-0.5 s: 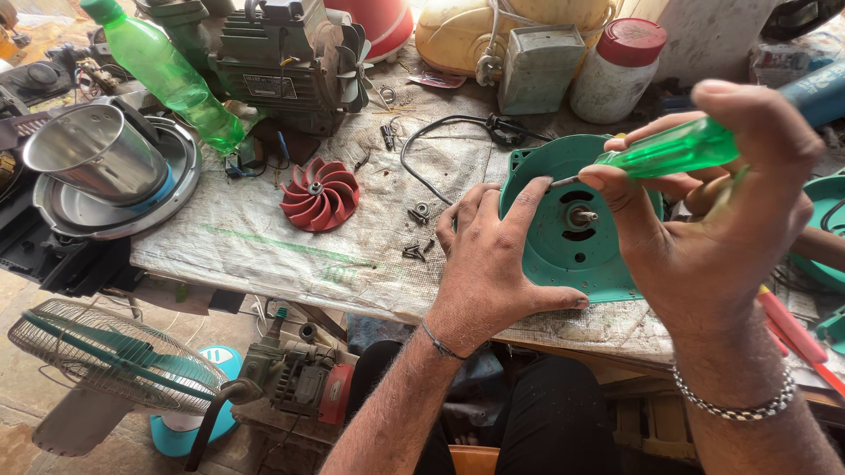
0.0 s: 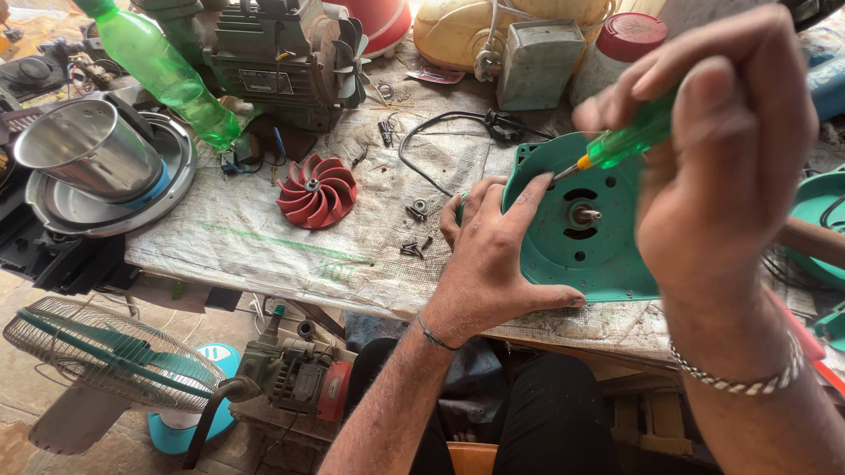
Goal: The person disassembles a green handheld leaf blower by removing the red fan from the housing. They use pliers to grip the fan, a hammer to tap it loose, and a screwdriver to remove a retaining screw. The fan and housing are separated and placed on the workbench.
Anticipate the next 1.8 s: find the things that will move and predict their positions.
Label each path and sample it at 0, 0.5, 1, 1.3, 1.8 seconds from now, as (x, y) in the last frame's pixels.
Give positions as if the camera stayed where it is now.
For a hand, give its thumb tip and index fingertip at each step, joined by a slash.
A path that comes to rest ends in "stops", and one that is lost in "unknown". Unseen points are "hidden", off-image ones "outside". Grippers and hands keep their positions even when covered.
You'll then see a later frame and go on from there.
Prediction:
green-handled screwdriver: (626, 141) (658, 134) (630, 159) (616, 158) (656, 159)
right hand: (664, 112)/(680, 106) (662, 61)/(581, 88) (683, 101)/(658, 145) (667, 98)/(643, 130) (674, 110)/(647, 126)

